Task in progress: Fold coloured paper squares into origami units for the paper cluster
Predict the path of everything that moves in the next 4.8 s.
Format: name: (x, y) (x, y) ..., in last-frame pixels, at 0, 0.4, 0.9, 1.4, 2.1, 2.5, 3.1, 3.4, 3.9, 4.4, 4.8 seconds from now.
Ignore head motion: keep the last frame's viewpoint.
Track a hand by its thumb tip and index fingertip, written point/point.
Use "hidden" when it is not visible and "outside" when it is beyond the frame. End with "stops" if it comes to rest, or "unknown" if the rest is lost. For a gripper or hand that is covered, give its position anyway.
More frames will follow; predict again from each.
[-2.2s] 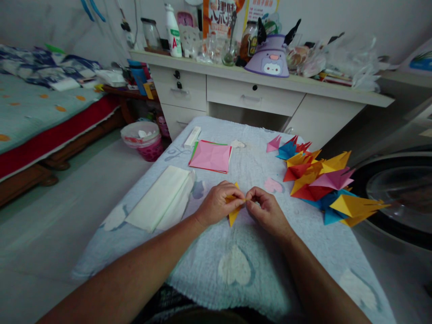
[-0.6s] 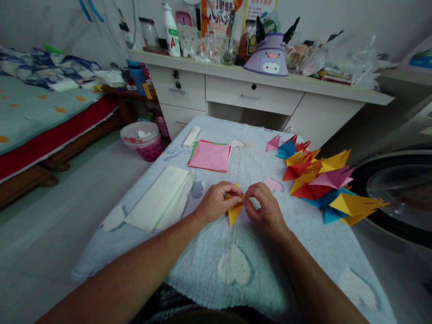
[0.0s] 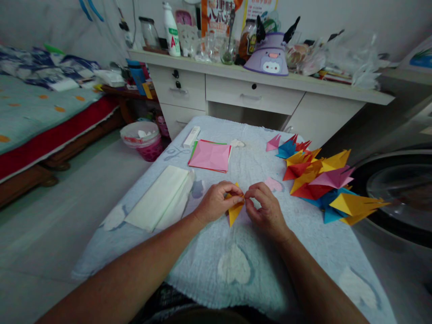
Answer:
yellow origami unit: (234, 209) (234, 209) (234, 209) (234, 209) (234, 209) (234, 209) (233, 210) (234, 209) (234, 207) (238, 198) (238, 197)
left hand: (240, 198)/(242, 198) (241, 199)/(242, 199) (241, 199)/(243, 201) (241, 199)/(241, 201) (241, 199)/(242, 201) (241, 201)/(241, 204) (240, 197)/(240, 201) (238, 199)/(240, 195) (239, 200)/(240, 189) (236, 193)/(237, 192) (235, 194)/(236, 179)
right hand: (249, 199)/(244, 200) (248, 200)/(245, 201) (248, 201)/(246, 202) (246, 202)/(244, 200) (248, 202)/(246, 206) (248, 204)/(247, 206) (246, 205)/(242, 200) (243, 201)/(242, 201) (243, 198)/(241, 200) (254, 191)/(249, 192) (248, 195)/(245, 194)

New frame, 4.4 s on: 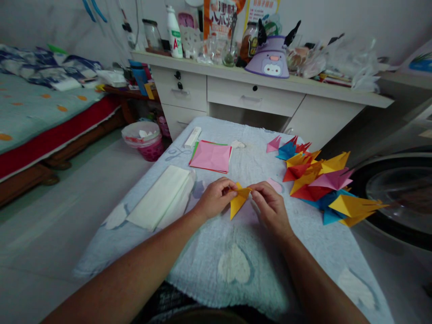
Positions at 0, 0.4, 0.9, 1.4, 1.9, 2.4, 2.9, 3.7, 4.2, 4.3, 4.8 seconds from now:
yellow origami unit: (238, 199) (238, 198) (237, 208) (237, 205) (242, 191) (242, 194) (262, 183) (302, 156) (281, 159) stops
left hand: (236, 193)/(237, 193) (236, 194)/(237, 180) (235, 196)/(235, 174) (229, 181)/(230, 173) (239, 188)/(237, 177) (239, 191)/(239, 193) (239, 198)/(239, 182) (239, 201)/(240, 187) stops
right hand: (254, 192)/(249, 193) (248, 196)/(245, 195) (245, 201)/(240, 200) (245, 200)/(237, 202) (247, 192)/(245, 193) (248, 192)/(246, 193) (273, 184)/(270, 185) (313, 160)/(312, 158) (291, 157)/(286, 157) (290, 159)/(286, 160) (287, 159)/(285, 159)

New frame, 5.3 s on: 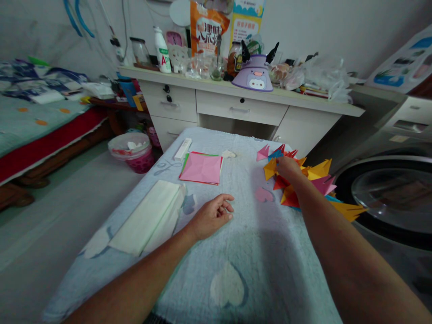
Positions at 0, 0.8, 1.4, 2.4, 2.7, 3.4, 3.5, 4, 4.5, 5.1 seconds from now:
pink paper square: (203, 167) (203, 167) (203, 167) (205, 166) (205, 165) (208, 163) (210, 162) (235, 191) (236, 212) (237, 216)
left hand: (231, 217)/(234, 202) (219, 208)/(223, 203) (215, 211)/(221, 207) (207, 178)/(208, 178) (204, 178)/(208, 178) (202, 170)/(208, 169) (204, 167)/(209, 166) (217, 191)/(222, 182) (219, 206)/(220, 186) (218, 216)/(230, 209)

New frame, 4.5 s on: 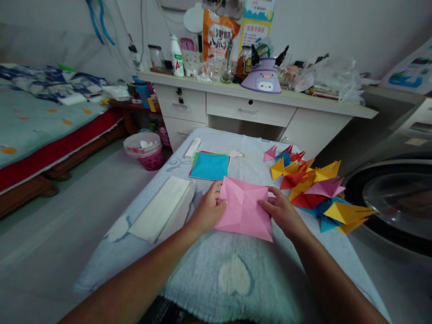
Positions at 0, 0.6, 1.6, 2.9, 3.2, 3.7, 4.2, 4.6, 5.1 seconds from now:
left hand: (227, 201)/(228, 183) (226, 212)/(237, 206) (234, 220)/(234, 211) (225, 215)/(235, 204) (226, 215)/(233, 211) (238, 225)/(246, 224) (238, 229)/(245, 227) (241, 231)/(245, 228) (232, 238)/(238, 230)
right hand: (258, 199)/(261, 190) (252, 217)/(250, 202) (260, 217)/(251, 211) (259, 212)/(260, 198) (259, 211)/(260, 198) (259, 212)/(262, 196) (264, 210)/(265, 195) (253, 215)/(248, 215) (246, 220)/(251, 211)

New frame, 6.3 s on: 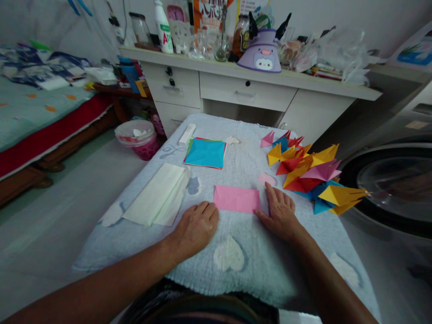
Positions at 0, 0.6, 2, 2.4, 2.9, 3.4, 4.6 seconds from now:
pink paper square: (236, 199) (238, 200) (240, 200) (240, 197) (239, 192) (243, 181) (240, 201)
left hand: (215, 219)/(215, 218) (222, 207)/(217, 212) (231, 201)/(233, 188) (227, 197)/(232, 197) (222, 193)/(226, 194) (225, 194)/(229, 189) (224, 216)/(229, 209)
right hand: (257, 207)/(266, 182) (264, 208)/(267, 181) (252, 195)/(253, 195) (252, 204)/(249, 186) (256, 196)/(250, 192) (263, 192)/(260, 191) (255, 210)/(250, 200)

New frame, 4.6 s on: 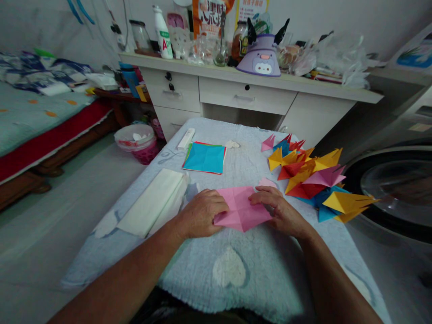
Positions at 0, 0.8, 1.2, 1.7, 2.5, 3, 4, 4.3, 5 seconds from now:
pink paper square: (240, 208) (239, 204) (238, 204) (238, 203) (243, 198) (242, 199) (240, 198) stops
left hand: (224, 225)/(229, 217) (223, 204)/(218, 207) (220, 202)/(216, 204) (219, 204)/(220, 199) (222, 201)/(227, 191) (223, 192)/(222, 196) (221, 188)/(219, 191) (221, 187)/(220, 191) (220, 189)/(218, 194)
right hand: (257, 218)/(251, 207) (252, 207)/(251, 205) (250, 206)/(257, 212) (255, 200)/(255, 196) (259, 198)/(258, 197) (265, 192)/(265, 199) (263, 192)/(265, 201) (263, 192)/(265, 200) (258, 193)/(260, 201)

